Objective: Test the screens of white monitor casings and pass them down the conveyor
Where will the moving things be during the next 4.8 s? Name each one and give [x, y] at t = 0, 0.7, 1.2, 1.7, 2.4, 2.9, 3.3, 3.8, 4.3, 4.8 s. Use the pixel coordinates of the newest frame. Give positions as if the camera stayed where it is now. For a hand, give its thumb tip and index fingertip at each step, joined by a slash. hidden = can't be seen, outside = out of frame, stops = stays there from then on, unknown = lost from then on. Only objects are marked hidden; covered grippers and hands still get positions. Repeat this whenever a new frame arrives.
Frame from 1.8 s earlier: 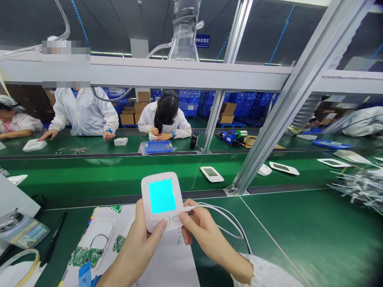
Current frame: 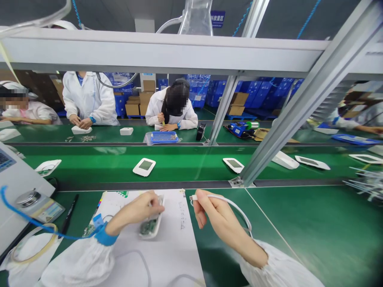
white monitor casing: [151, 220] [187, 196] [189, 173] [211, 172] hidden [179, 185] [178, 184] [176, 185] stops
white power cable: [229, 202] [235, 201] [243, 195] [237, 202] [241, 194] [236, 195] stops
left hand: [163, 208]/[154, 209] [182, 216]/[178, 192] [172, 180]/[173, 180] [176, 184]/[177, 184] [185, 203]/[172, 186] [180, 204]/[170, 185] [177, 205]/[169, 189] stops
right hand: [197, 188]/[200, 220] [198, 181]/[195, 209] [209, 176]/[205, 204] [202, 186]/[207, 214] [194, 191]/[193, 199] [190, 192]/[189, 200] [187, 195]/[189, 199] [185, 197]/[189, 199] stops

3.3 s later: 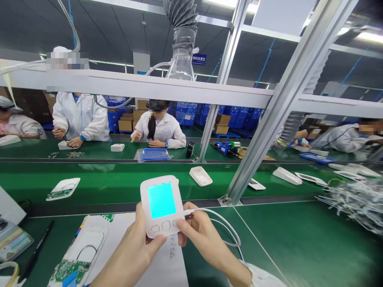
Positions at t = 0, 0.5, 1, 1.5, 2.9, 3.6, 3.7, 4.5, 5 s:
left hand: [166, 229]/[158, 211] [166, 229]/[158, 211] [166, 228]/[158, 210] [167, 229]/[159, 212] [166, 229]/[158, 213] [164, 219]/[156, 211] [164, 218]/[155, 210] [166, 218]/[156, 210] [159, 218]/[157, 209]

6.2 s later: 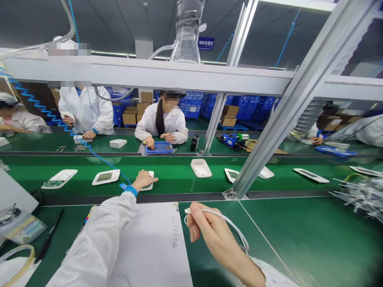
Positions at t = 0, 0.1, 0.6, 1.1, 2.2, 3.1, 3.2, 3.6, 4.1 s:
white monitor casing: [148, 180] [151, 172] hidden hidden hidden [158, 197] [158, 198] [161, 202] [165, 201]
white monitor casing: [60, 179] [60, 179] [60, 179] [60, 179] [60, 179] [109, 179] [123, 193] [121, 230] [121, 230]
white power cable: [223, 216] [222, 216] [229, 217] [234, 218] [229, 222] [220, 203] [222, 203] [226, 208] [222, 211]
left hand: [155, 171]/[152, 169] [154, 171]/[152, 170] [162, 190]/[161, 181] [163, 194]/[159, 176] [171, 204]/[165, 187] [113, 179]/[112, 178] [125, 201]/[124, 194] [146, 224]/[144, 203] [166, 218]/[153, 195]
right hand: [191, 204]/[195, 241] [191, 203]/[194, 239] [194, 200]/[192, 230] [198, 200]/[196, 230] [193, 205]/[194, 240] [181, 206]/[184, 218] [182, 206]/[185, 219] [182, 206]/[184, 216] [186, 198]/[183, 215]

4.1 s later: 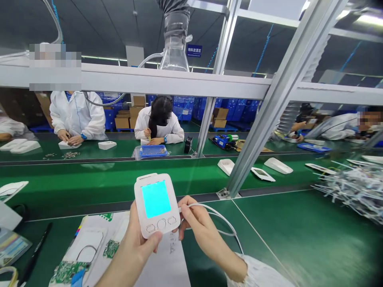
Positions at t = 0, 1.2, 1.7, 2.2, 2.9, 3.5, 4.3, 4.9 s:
white monitor casing: [157, 206] [157, 205] [156, 207] [158, 208] [156, 208] [156, 207] [157, 206] [143, 195]
left hand: [162, 223]/[148, 201] [163, 226]/[149, 200] [164, 225]/[149, 201] [165, 227]/[150, 202] [160, 220]/[148, 201] [161, 219]/[149, 202] [155, 219]/[148, 199] [143, 198]/[142, 195]
right hand: [181, 201]/[178, 219] [169, 218]/[177, 215] [169, 218]/[178, 216] [168, 218]/[179, 216] [167, 219]/[176, 218] [169, 216]/[177, 217] [171, 216]/[176, 218] [181, 204]/[186, 234]

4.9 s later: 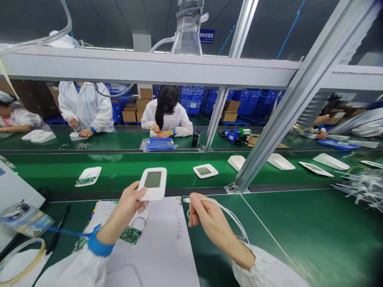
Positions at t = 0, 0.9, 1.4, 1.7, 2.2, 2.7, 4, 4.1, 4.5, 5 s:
white monitor casing: [152, 184] [153, 169] stops
white monitor casing: [135, 226] [159, 193] [161, 197] [161, 196] [163, 197] [170, 191] [176, 225] [175, 225] [176, 225] [175, 236]
white monitor casing: [89, 176] [89, 176] [89, 176] [89, 176] [89, 176] [121, 175] [144, 215] stops
white power cable: [220, 206] [221, 214] [223, 223] [225, 222] [220, 215] [219, 201] [217, 244] [216, 241] [220, 242] [227, 255]
left hand: [151, 187]/[150, 185] [153, 198]/[151, 187] [157, 202]/[149, 184] [157, 203]/[149, 184] [164, 213]/[154, 191] [130, 176]/[126, 171] [111, 250]/[122, 229] [108, 256]/[116, 226] [127, 229]/[131, 212] [178, 261]/[156, 225]
right hand: [190, 194]/[194, 223] [187, 198]/[189, 230] [189, 201]/[192, 238] [189, 202]/[195, 238] [180, 204]/[183, 221] [180, 201]/[185, 208] [186, 237]/[189, 251] [185, 237]/[189, 251] [187, 238]/[191, 246] [191, 252]/[193, 253]

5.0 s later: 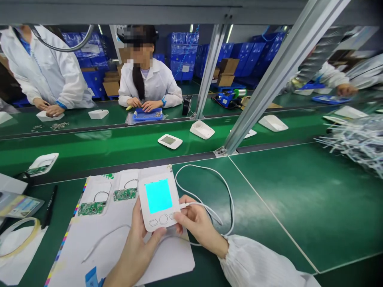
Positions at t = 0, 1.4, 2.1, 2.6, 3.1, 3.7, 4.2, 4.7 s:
white monitor casing: [160, 201] [159, 206] [156, 207] [156, 205] [158, 205] [135, 157] [140, 140] [140, 140]
white monitor casing: [42, 165] [42, 165] [42, 165] [42, 165] [42, 165] [42, 165] [97, 148] [149, 211]
white power cable: [209, 209] [206, 211] [204, 212] [203, 212] [205, 211] [200, 213] [198, 214] [201, 217]
left hand: [163, 221]/[143, 194] [165, 227]/[146, 198] [160, 220]/[145, 198] [160, 219]/[145, 198] [153, 219]/[144, 198] [129, 168]/[127, 161] [93, 147]/[99, 148] [156, 216]/[160, 201]
right hand: [174, 212]/[178, 212] [170, 218]/[179, 219] [172, 220]/[176, 220] [172, 218]/[175, 219] [174, 216]/[177, 218] [178, 204]/[180, 230] [175, 206]/[177, 231] [177, 210]/[182, 237]

